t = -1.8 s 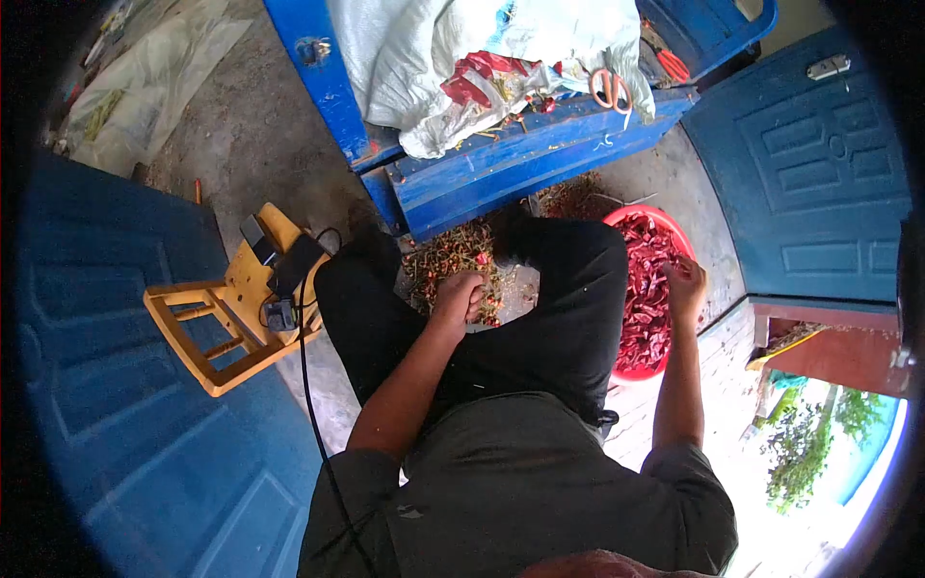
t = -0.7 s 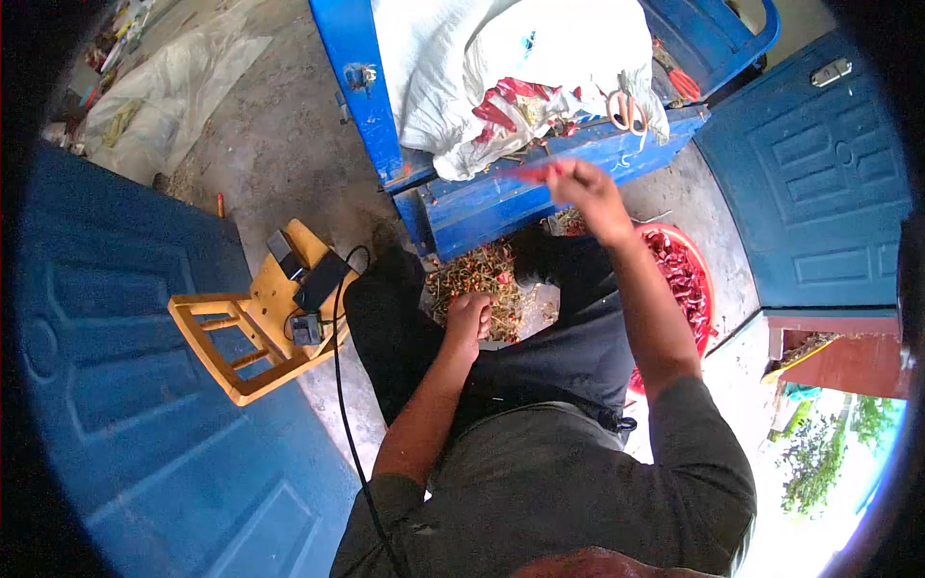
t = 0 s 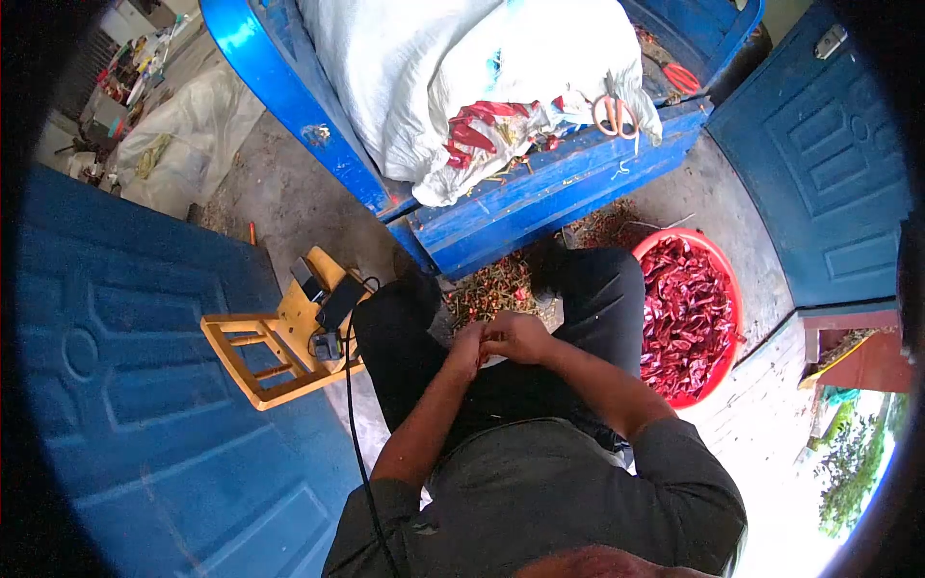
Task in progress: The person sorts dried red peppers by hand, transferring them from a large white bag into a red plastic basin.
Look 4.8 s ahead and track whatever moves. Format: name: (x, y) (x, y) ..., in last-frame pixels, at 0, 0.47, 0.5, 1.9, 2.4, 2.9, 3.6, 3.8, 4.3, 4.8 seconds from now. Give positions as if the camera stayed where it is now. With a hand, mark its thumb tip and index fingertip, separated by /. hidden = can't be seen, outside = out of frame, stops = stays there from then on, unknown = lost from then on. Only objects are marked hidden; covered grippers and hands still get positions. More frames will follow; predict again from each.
dried red pepper: (484, 344) (489, 331) (488, 331) (496, 308) (486, 313) (486, 315) (664, 280) hidden hidden hidden
dried red pepper: (467, 137) (467, 137) (467, 137) (467, 137) (467, 137) (467, 137) (467, 137) (467, 137) (468, 142) (475, 172)
left hand: (482, 321)/(490, 333) (482, 314)/(493, 321) (481, 314)/(493, 319) (495, 298)/(501, 304) (483, 309)/(487, 313) (480, 313)/(487, 319) (487, 316)/(490, 324) (496, 316)/(505, 319) (474, 317)/(480, 321) (480, 317)/(485, 321)
right hand: (486, 351)/(488, 340) (494, 321)/(496, 319) (494, 319)/(494, 319) (510, 282)/(512, 293) (548, 257)/(543, 261) (492, 317)/(490, 303) (670, 277)/(677, 266) (644, 263)/(657, 245) (453, 168)/(462, 154) (478, 190)/(478, 168)

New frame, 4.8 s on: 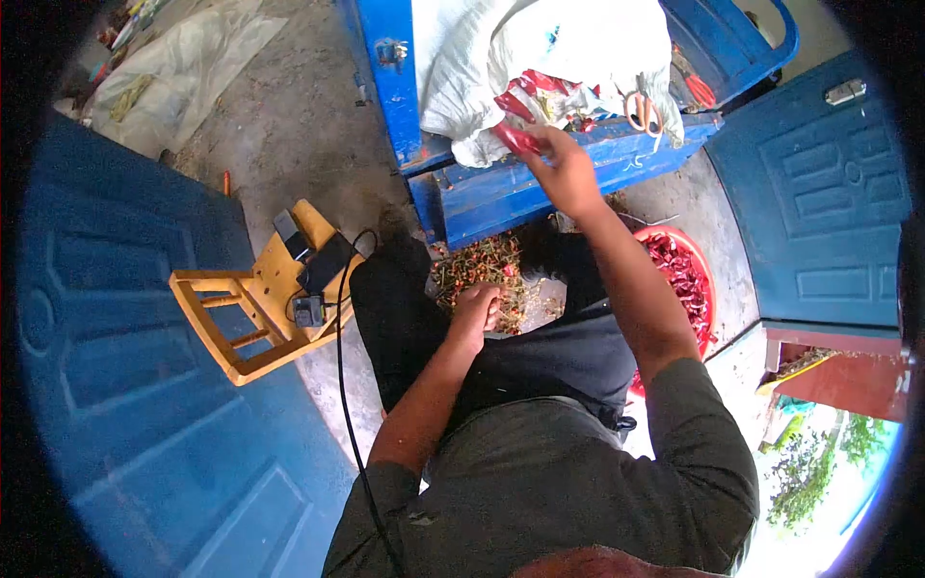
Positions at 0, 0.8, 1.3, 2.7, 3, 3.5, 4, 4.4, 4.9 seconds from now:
dried red pepper: (516, 139) (483, 336) (495, 310) (488, 291) (490, 301) (499, 292) (503, 282) (513, 277) (511, 271)
left hand: (496, 290)/(501, 295) (483, 284)/(489, 289) (490, 287)/(499, 297) (484, 285)/(491, 293) (491, 292)/(495, 297) (499, 289)/(502, 292) (504, 280)/(509, 285) (512, 279)/(518, 285) (510, 277)/(516, 276)
right hand: (527, 157)/(531, 134) (495, 332)/(486, 325) (494, 300)/(498, 295) (497, 283)/(495, 271) (500, 292)/(495, 284) (507, 290)/(500, 279) (518, 271)/(510, 270) (528, 260)/(520, 266) (524, 255)/(527, 259)

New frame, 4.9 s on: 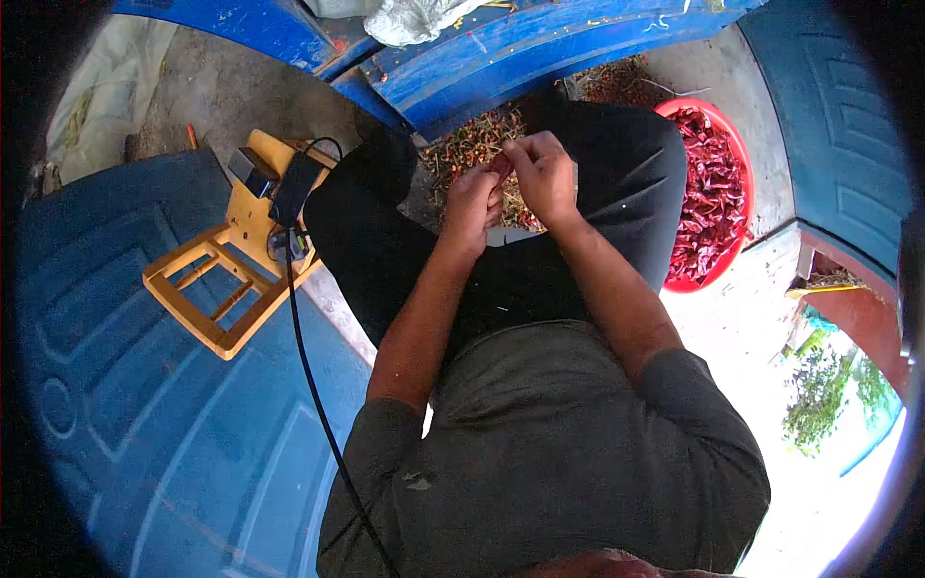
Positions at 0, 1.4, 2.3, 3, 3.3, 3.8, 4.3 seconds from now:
dried red pepper: (500, 165) (578, 162) hidden hidden hidden hidden hidden
left hand: (496, 176)/(505, 173) (494, 202)/(503, 196) (487, 210)/(496, 207) (477, 204)/(483, 197) (481, 206)/(487, 200) (482, 203)/(488, 201) (482, 189)/(491, 198)
right hand: (510, 146)/(517, 150) (616, 153)/(613, 150) (404, 450)/(377, 423) outside outside outside (518, 251)/(497, 226)

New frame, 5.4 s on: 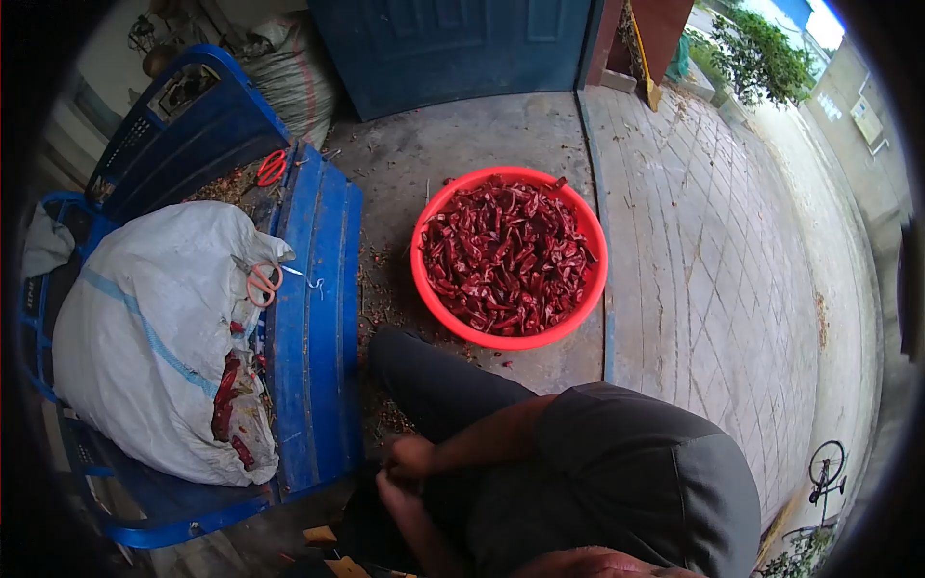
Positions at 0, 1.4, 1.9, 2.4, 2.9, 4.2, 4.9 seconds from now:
dried red pepper: hidden (388, 459) (398, 453) (372, 498) (378, 486) hidden hidden
dried red pepper: hidden hidden hidden hidden hidden (221, 399) (406, 418)
left hand: (383, 466)/(395, 454) (381, 457)/(388, 461) (385, 454)/(391, 453) (373, 503)/(374, 493) (381, 489)/(384, 483) (374, 493)/(377, 487) (394, 460)/(399, 454)
right hand: (397, 474)/(390, 469) (372, 442)/(379, 441) (379, 434)/(386, 438) (397, 435)/(386, 421) (383, 482)/(379, 476) (226, 405)/(226, 397) (411, 468)/(401, 468)

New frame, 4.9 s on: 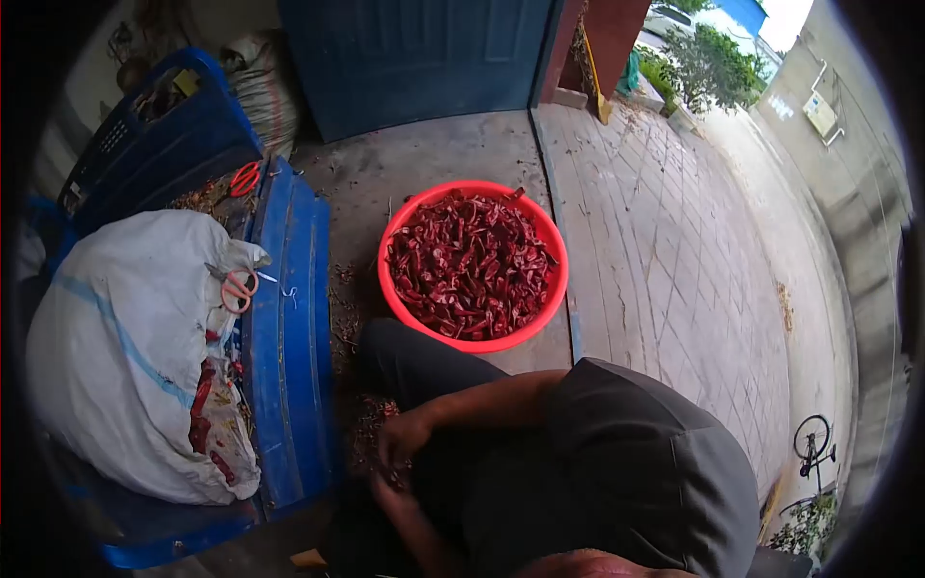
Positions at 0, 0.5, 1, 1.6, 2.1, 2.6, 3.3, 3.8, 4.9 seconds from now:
dried red pepper: (390, 415) hidden hidden (376, 491) (371, 475) (370, 479) (343, 387) hidden hidden
dried red pepper: hidden hidden hidden (202, 391) (202, 391) (202, 391) (202, 391) (202, 391) (309, 444)
left hand: (380, 463)/(385, 457) (387, 477)/(393, 467) (378, 480)/(386, 471) (364, 488)/(371, 485) (368, 481)/(376, 479) (369, 488)/(373, 483) (375, 483)/(377, 475) (373, 481)/(375, 475) (372, 489)/(373, 482)
right hand: (401, 466)/(390, 468) (407, 492)/(399, 488) (386, 481)/(387, 472) (362, 486)/(358, 480) (358, 469)/(368, 470) (368, 465)/(356, 454) (341, 374)/(339, 367) (257, 400)/(245, 389) (294, 452)/(291, 450)

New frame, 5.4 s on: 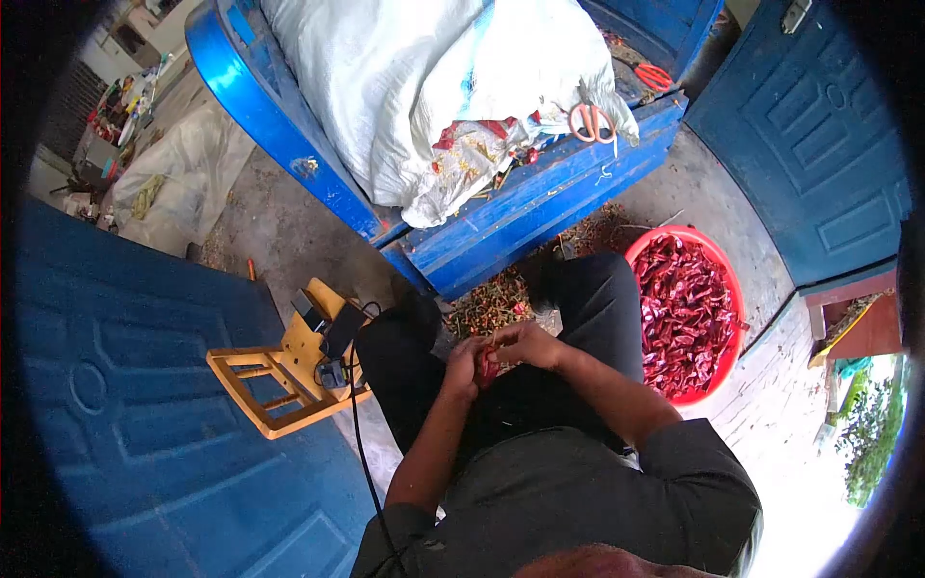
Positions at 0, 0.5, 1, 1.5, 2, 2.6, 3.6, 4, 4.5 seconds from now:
dried red pepper: (487, 361) (480, 372) (479, 358) (482, 352) (490, 346) (497, 325) (630, 274) hidden hidden
right hand: (496, 357)/(488, 351) (481, 361)/(478, 348) (480, 345)/(481, 338) (487, 334)/(485, 333) (495, 318)/(493, 330) (508, 302)/(514, 305) (653, 265)/(652, 260) (604, 219)/(607, 207) (485, 142)/(490, 134)

